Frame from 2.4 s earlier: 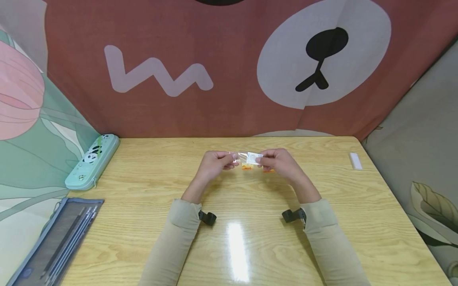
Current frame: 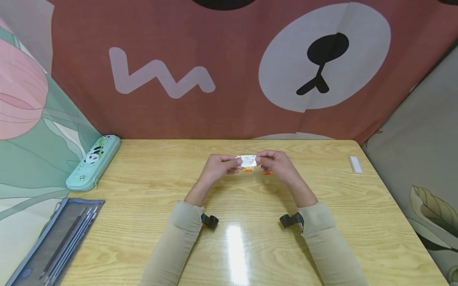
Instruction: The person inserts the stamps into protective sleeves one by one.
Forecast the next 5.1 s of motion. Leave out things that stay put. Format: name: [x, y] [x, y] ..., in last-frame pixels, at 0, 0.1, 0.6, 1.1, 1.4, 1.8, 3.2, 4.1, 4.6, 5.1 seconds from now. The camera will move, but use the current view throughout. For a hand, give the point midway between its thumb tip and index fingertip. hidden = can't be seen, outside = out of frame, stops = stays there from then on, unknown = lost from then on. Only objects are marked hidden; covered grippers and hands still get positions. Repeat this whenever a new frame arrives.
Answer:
white stamp: [249, 160] [248, 161] [247, 161] [246, 160] [246, 161] [245, 161] [236, 156] [219, 158] stops
clear plastic stamp sleeve: [246, 160] [246, 161] [245, 161] [246, 160] [246, 161] [245, 161] [236, 156] [219, 158] stops
left hand: [243, 161] [244, 161] [244, 161] [243, 161] [243, 161] [244, 161] [235, 157] [217, 155] [215, 158] [211, 154]
right hand: [258, 158] [257, 159] [256, 158] [254, 159] [254, 161] [254, 161] [258, 156] [268, 154] stops

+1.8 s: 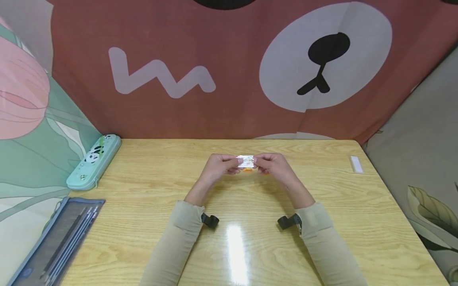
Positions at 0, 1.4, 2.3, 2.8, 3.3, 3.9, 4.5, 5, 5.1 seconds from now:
white stamp: [245, 161] [237, 156] [219, 158] [219, 159] [219, 161] [219, 161] hidden hidden hidden
clear plastic stamp sleeve: [245, 161] [237, 156] [219, 158] [219, 159] [219, 161] [219, 161] hidden hidden hidden
left hand: [244, 161] [235, 156] [218, 155] [216, 157] [211, 154] [227, 145] [238, 149] [240, 152] [241, 152]
right hand: [254, 161] [259, 156] [269, 153] [270, 155] [271, 153] [269, 156] [258, 162] [256, 164] [255, 165]

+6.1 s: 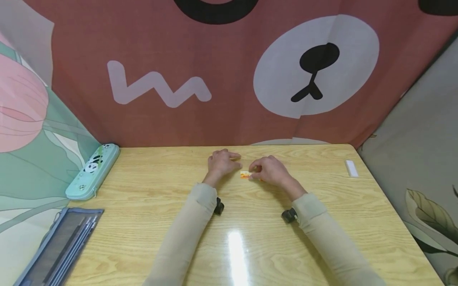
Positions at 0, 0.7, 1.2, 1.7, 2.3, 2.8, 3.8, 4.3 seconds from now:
orange and yellow stamp: [245, 175] [245, 175] [245, 176] [252, 163] [253, 157] [255, 158] [253, 161] [251, 161]
clear plastic stamp sleeve: hidden [244, 164] [242, 164] [238, 158] [236, 158] [236, 159] [238, 167] [234, 164]
left hand: [243, 160] [242, 164] [240, 166] [238, 160] [233, 158] [234, 163] stops
right hand: [250, 175] [250, 174] [251, 176] [256, 165] [258, 157] [260, 159] [257, 161] [256, 161]

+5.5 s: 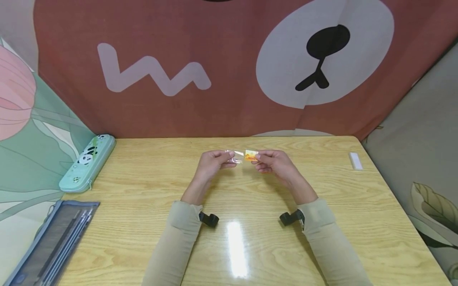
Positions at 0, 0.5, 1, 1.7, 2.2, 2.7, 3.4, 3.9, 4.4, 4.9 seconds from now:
clear plastic stamp sleeve: [234, 156] [236, 156] [237, 156] [236, 154] [237, 155] [238, 154] [238, 158] [240, 158] [240, 158] [245, 159]
left hand: [236, 155] [236, 154] [236, 154] [235, 151] [238, 153] [237, 154] [239, 155] [240, 156] [242, 158] [244, 159]

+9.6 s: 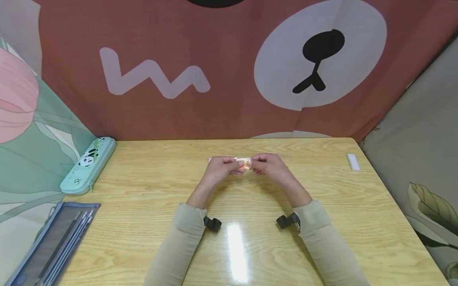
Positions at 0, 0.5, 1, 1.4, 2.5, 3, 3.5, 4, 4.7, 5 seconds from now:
orange and yellow stamp: [245, 164] [244, 164] [244, 164] [244, 164] [244, 164] [243, 164] [242, 161] [241, 155] [241, 163] [240, 163]
left hand: [246, 165] [246, 165] [246, 165] [246, 166] [246, 167] [244, 166] [243, 164] [241, 154] [240, 157] [234, 153]
right hand: [251, 163] [250, 162] [251, 166] [250, 165] [252, 163] [251, 162] [257, 155] [270, 150] [283, 152] [286, 151]

